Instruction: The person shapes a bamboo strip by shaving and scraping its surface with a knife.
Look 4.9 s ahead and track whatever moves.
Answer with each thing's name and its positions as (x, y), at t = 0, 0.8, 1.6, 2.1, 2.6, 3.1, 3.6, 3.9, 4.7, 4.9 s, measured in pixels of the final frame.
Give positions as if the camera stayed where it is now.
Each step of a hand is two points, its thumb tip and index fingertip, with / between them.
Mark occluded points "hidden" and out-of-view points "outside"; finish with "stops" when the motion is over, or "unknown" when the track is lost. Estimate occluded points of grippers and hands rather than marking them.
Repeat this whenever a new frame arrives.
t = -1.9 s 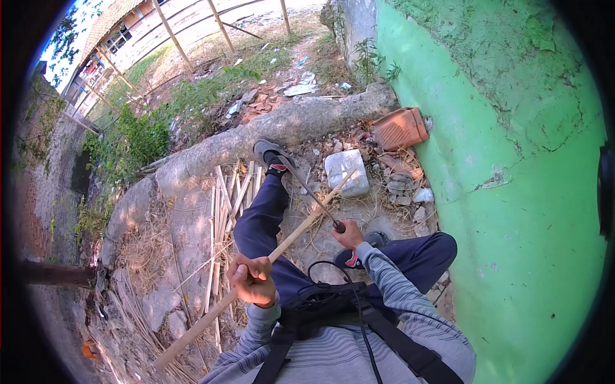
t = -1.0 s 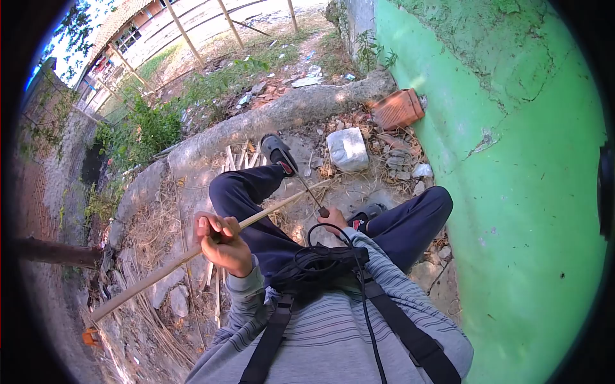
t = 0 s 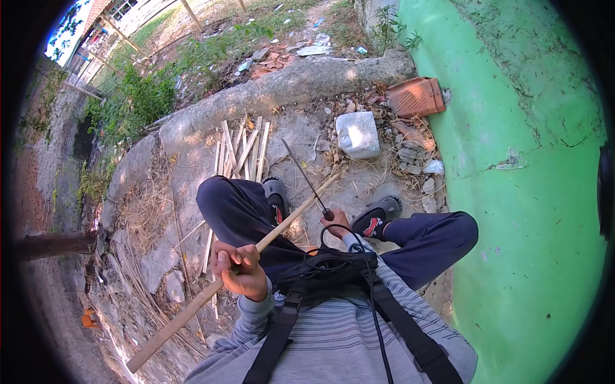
long bamboo strip: (262, 244) (241, 206) (245, 208) (247, 208) (249, 200) (255, 205) (252, 205) (249, 208) stops
long knife with dark handle: (307, 180) (333, 184) (343, 193) (307, 160) (302, 168) (305, 172) (307, 172) (333, 188) (310, 173) (317, 176)
left hand: (216, 254)/(230, 262) (192, 195)/(206, 208) (194, 196)/(207, 206) (189, 194)/(215, 203) (180, 194)/(220, 203) (190, 204)/(221, 221) (184, 207)/(216, 222) (184, 208)/(215, 225) stops
right hand: (322, 217)/(327, 218) (338, 215)/(342, 216) (344, 220)/(348, 225) (317, 203)/(323, 207) (311, 209)/(319, 213) (316, 211)/(321, 214) (320, 210)/(324, 212) (331, 211)/(335, 214) (321, 210)/(325, 212) (323, 210)/(328, 211)

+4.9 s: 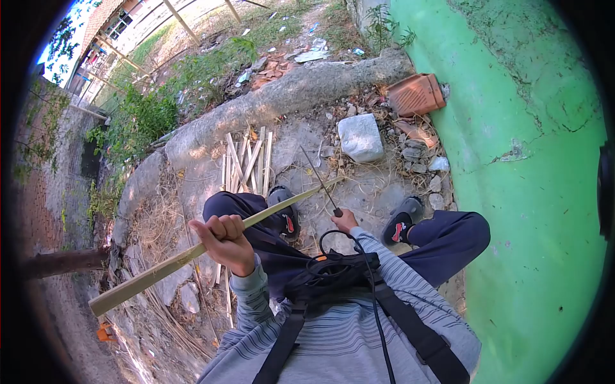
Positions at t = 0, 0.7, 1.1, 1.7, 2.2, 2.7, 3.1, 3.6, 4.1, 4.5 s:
long bamboo strip: (248, 222) (249, 220) (253, 206) (227, 209) (259, 198) (233, 214) (223, 217) (222, 215) (200, 205) (256, 196)
long knife with dark handle: (322, 183) (332, 186) (335, 190) (337, 184) (335, 187) (329, 180) (328, 181) (320, 179) (351, 187) (357, 164)
left hand: (190, 224)/(217, 241) (191, 222)/(218, 237) (254, 211)/(236, 183) (225, 185)/(246, 205) (207, 183)/(227, 206) (166, 205)/(189, 229) (140, 213)/(162, 237) (140, 208)/(159, 230) (99, 241)/(121, 259) (209, 188)/(229, 205)
right hand: (330, 217)/(334, 217) (340, 217)/(345, 219) (337, 215)/(341, 220) (341, 214)/(344, 219) (343, 218)/(347, 219) (339, 212)/(343, 213) (337, 213)/(340, 213) (334, 212)/(338, 212) (352, 210)/(356, 211) (350, 200)/(352, 205)

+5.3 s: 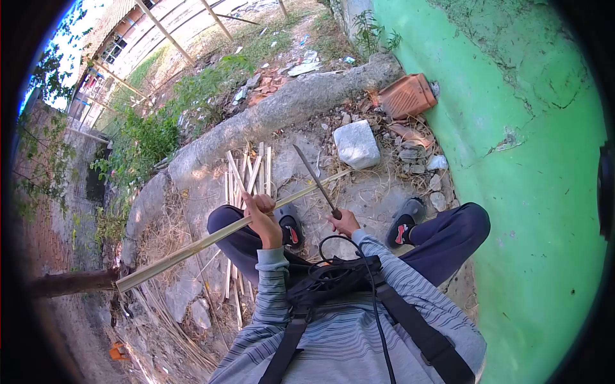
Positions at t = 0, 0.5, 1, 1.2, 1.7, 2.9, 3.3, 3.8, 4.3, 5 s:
long bamboo strip: (242, 223) (248, 230) (244, 236) (242, 237) (248, 238) (242, 229) (243, 220) (245, 220) (250, 202) (223, 211)
long knife with dark handle: (317, 182) (312, 181) (294, 187) (300, 186) (319, 179) (304, 182) (311, 176) (303, 174) (310, 172) (301, 152)
left hand: (243, 194)/(257, 212) (249, 201)/(265, 219) (245, 207)/(259, 224) (243, 207)/(258, 225) (249, 206)/(264, 224) (244, 200)/(259, 217) (247, 191)/(261, 209) (251, 189)/(265, 208) (200, 199)/(223, 215) (167, 215)/(186, 231)
right hand: (325, 217)/(331, 221) (326, 218)/(331, 223) (318, 222)/(325, 225) (319, 222)/(327, 226) (328, 216)/(333, 220) (324, 214)/(329, 214) (329, 212)/(333, 215) (323, 210)/(327, 212) (327, 208)/(331, 212) (326, 192)/(333, 194)

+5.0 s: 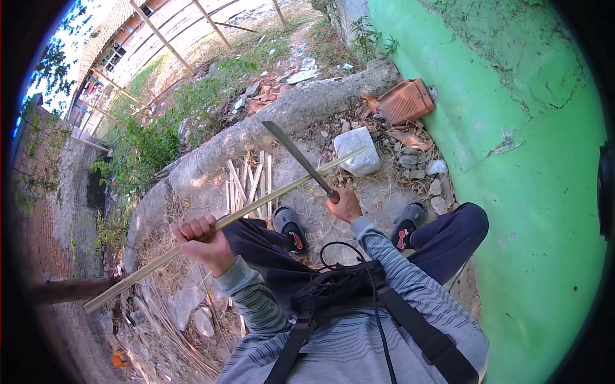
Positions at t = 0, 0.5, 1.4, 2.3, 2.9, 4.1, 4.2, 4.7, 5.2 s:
long bamboo strip: (227, 221) (214, 221) (208, 224) (205, 234) (198, 247) (175, 221) (183, 190) (219, 109) (219, 103)
long knife with dark handle: (303, 161) (319, 150) (318, 149) (313, 156) (332, 169) (357, 208) stops
left hand: (171, 225)/(191, 241) (153, 235)/(171, 250) (144, 243)/(163, 258) (138, 248)/(157, 264) (126, 266)/(144, 281) (171, 205)/(188, 217) (183, 178)/(196, 191) (237, 121)/(238, 114) (237, 125)/(238, 118)
right hand: (328, 200)/(335, 202) (342, 187)/(345, 188) (339, 188)/(343, 189) (337, 193)/(343, 195) (351, 202)/(354, 202) (361, 234)/(365, 237) (361, 236)/(364, 239) (359, 244)/(366, 243) (356, 245)/(363, 241)

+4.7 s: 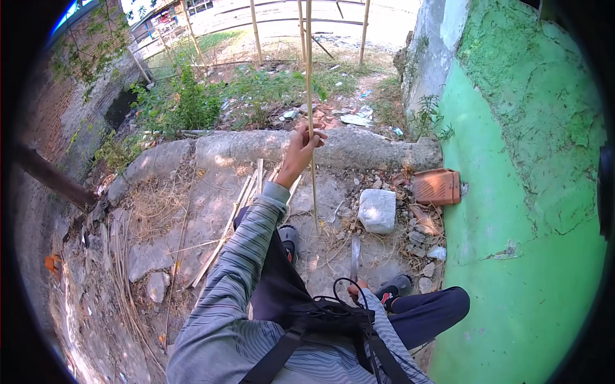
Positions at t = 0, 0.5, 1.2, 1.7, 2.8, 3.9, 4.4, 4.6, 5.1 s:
long bamboo strip: (309, 115) (312, 111) (307, 119) (314, 128) (308, 126) (308, 130) (291, 150) (290, 160) (284, 196)
long knife with dark handle: (355, 261) (353, 259) (354, 260) (353, 259) (353, 260) (358, 256) (362, 256) (364, 258) (385, 225)
left hand: (320, 135)/(322, 129) (318, 138)/(320, 133) (311, 139)/(311, 141) (317, 153)/(322, 146) (312, 144)/(313, 143) (318, 127)/(315, 148) (298, 140)/(304, 159) (301, 150)/(307, 168) (299, 182)/(305, 200)
right hand: (345, 289)/(350, 291) (342, 289)/(348, 288) (342, 289)/(346, 290) (342, 290)/(349, 290) (342, 290)/(346, 291) (352, 277)/(361, 280) (355, 276)/(363, 279) (360, 283)/(369, 286) (373, 265)/(369, 276)

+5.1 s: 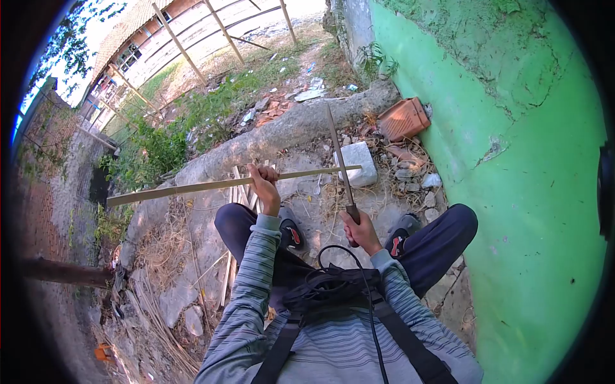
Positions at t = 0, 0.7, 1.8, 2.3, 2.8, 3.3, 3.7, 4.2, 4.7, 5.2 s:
long bamboo strip: (240, 181) (255, 209) (295, 241) (246, 161) (253, 166) (252, 159) (259, 161) (258, 156) (252, 168) (246, 165)
long knife with dark handle: (342, 168) (309, 186) (357, 170) (308, 155) (295, 157) (306, 150) (356, 176) (307, 149) (342, 165) (311, 157)
left hand: (247, 164)/(261, 178) (265, 187)/(275, 203) (306, 212)/(312, 224) (255, 145)/(267, 156) (267, 152)/(277, 158) (262, 146)/(274, 154) (271, 145)/(283, 154) (267, 148)/(278, 153) (261, 158)/(275, 168) (254, 152)/(270, 162)
right hand: (347, 210)/(350, 222) (324, 217)/(332, 218) (362, 200)/(371, 201) (323, 194)/(332, 196) (304, 200)/(315, 207) (313, 191)/(321, 198) (352, 201)/(355, 207) (316, 190)/(328, 194) (338, 197)/(342, 202) (322, 192)/(328, 197)

